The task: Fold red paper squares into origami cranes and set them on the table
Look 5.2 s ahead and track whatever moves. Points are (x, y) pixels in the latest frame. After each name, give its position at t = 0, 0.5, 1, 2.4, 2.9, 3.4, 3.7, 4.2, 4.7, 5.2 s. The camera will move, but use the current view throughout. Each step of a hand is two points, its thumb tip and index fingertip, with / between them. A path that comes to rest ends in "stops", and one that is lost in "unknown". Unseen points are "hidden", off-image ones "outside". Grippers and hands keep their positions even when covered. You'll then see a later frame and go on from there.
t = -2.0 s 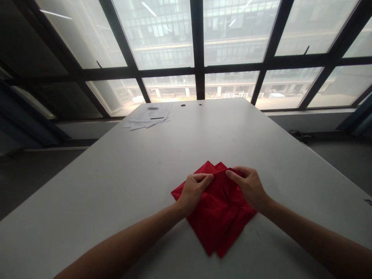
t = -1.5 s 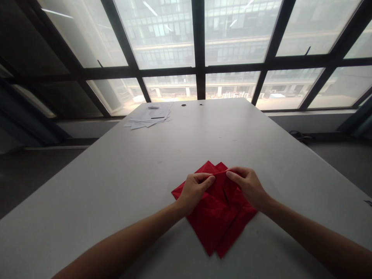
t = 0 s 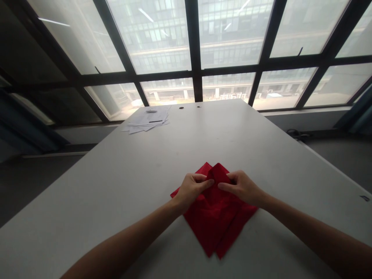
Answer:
folded red origami paper: (217, 181) (218, 186) (218, 187) (217, 186) (217, 188) (217, 189) (219, 183) (216, 190) (215, 194) (216, 183)
left hand: (215, 180)/(214, 187) (216, 182)/(217, 188) (218, 185)/(220, 192) (217, 181)/(218, 186) (216, 180)/(216, 189) (213, 175)/(210, 192) (214, 178)/(217, 178) (210, 186)/(215, 180) (208, 182)/(214, 168) (212, 174)/(216, 173)
right hand: (219, 186)/(222, 191) (220, 191)/(221, 194) (221, 192)/(223, 194) (220, 183)/(220, 184) (220, 188)/(220, 189) (220, 190)/(221, 191) (222, 182)/(221, 183) (222, 182)/(223, 184) (220, 180)/(216, 181) (223, 178)/(219, 176)

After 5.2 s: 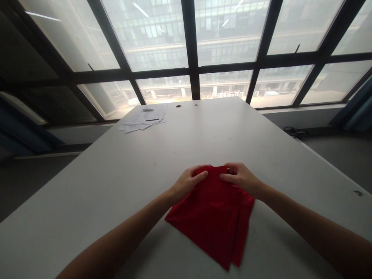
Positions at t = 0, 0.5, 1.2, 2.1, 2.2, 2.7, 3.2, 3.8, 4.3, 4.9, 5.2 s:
folded red origami paper: (213, 181) (217, 185) stops
left hand: (209, 173)/(213, 171) (213, 180)/(217, 168) (215, 181)/(217, 173) (218, 185)/(220, 181) (217, 185)/(220, 181) (217, 185)/(219, 180) (218, 185)/(219, 184) (217, 185)/(218, 183) stops

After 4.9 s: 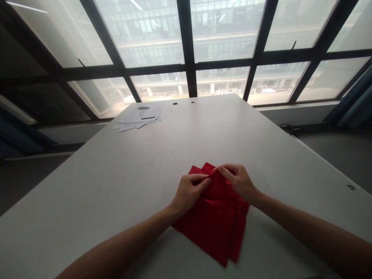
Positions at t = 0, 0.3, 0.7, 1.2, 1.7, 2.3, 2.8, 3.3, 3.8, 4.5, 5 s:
folded red origami paper: (216, 184) (215, 184) (215, 181) (216, 182) (216, 182) (217, 180) (216, 184) (215, 182) (210, 174) (210, 177) (206, 181)
left hand: (212, 180)/(215, 178) (213, 181)/(216, 180) (212, 180)/(213, 178) (213, 181)/(213, 179) (211, 178)/(214, 180) (210, 178)/(213, 185) (212, 179)/(214, 188) (214, 178)/(214, 189) (206, 170)/(209, 170) (209, 174)/(212, 171) (205, 169)/(209, 176)
right hand: (218, 169)/(215, 174) (215, 172)/(214, 175) (219, 170)/(218, 171) (215, 177)/(213, 175) (216, 175)/(215, 175) (216, 174)/(216, 175) (217, 170)/(217, 177) (215, 169)/(214, 177) (215, 172)/(214, 171) (215, 172)/(212, 174) (217, 180)/(205, 170)

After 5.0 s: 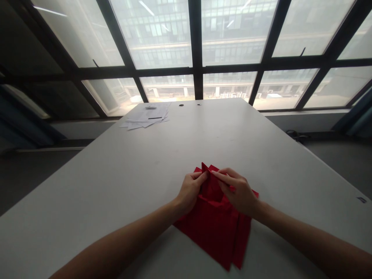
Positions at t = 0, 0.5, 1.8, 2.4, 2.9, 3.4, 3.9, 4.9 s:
left hand: (211, 171)/(214, 179) (210, 172)/(214, 177) (208, 170)/(213, 170) (211, 173)/(212, 173) (208, 172)/(209, 172) (209, 173)/(210, 173) (212, 177)/(214, 176) (214, 178)/(216, 182)
right hand: (222, 182)/(211, 172) (218, 189)/(212, 173) (216, 187)/(211, 186) (218, 182)/(216, 186) (219, 179)/(217, 183) (217, 179)/(215, 183) (215, 187)/(217, 193) (215, 187)/(218, 193)

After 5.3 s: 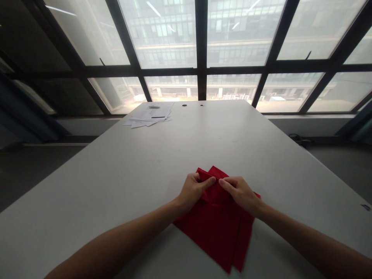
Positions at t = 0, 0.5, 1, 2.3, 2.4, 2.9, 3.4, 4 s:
folded red origami paper: (216, 190) (214, 187) (213, 181) (218, 183) (219, 184) (219, 187) (220, 189) (221, 191)
left hand: (216, 179)/(216, 185) (212, 175)/(213, 181) (212, 174)/(211, 180) (215, 178)/(216, 172) (216, 179)/(217, 172) (216, 181)/(220, 171) (220, 182)/(223, 176) (210, 177)/(222, 177)
right hand: (219, 180)/(228, 195) (218, 182)/(218, 190) (218, 181)/(219, 187) (224, 179)/(220, 180) (223, 180)/(219, 179) (222, 181)/(218, 177) (223, 183)/(220, 177) (228, 181)/(224, 181)

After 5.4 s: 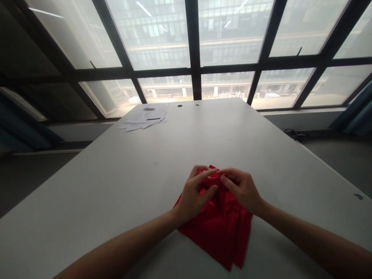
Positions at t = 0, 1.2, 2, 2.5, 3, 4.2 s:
folded red origami paper: (219, 191) (217, 190) (217, 192) (217, 189) (219, 187) (217, 172)
left hand: (217, 186)/(217, 171) (217, 181)/(217, 181) (218, 182)/(218, 183) (211, 174)/(217, 182) (217, 183)/(216, 172) (209, 175)/(207, 162)
right hand: (223, 178)/(218, 175) (219, 181)/(218, 183) (220, 180)/(219, 187) (222, 173)/(223, 184) (217, 180)/(216, 176) (226, 169)/(225, 158)

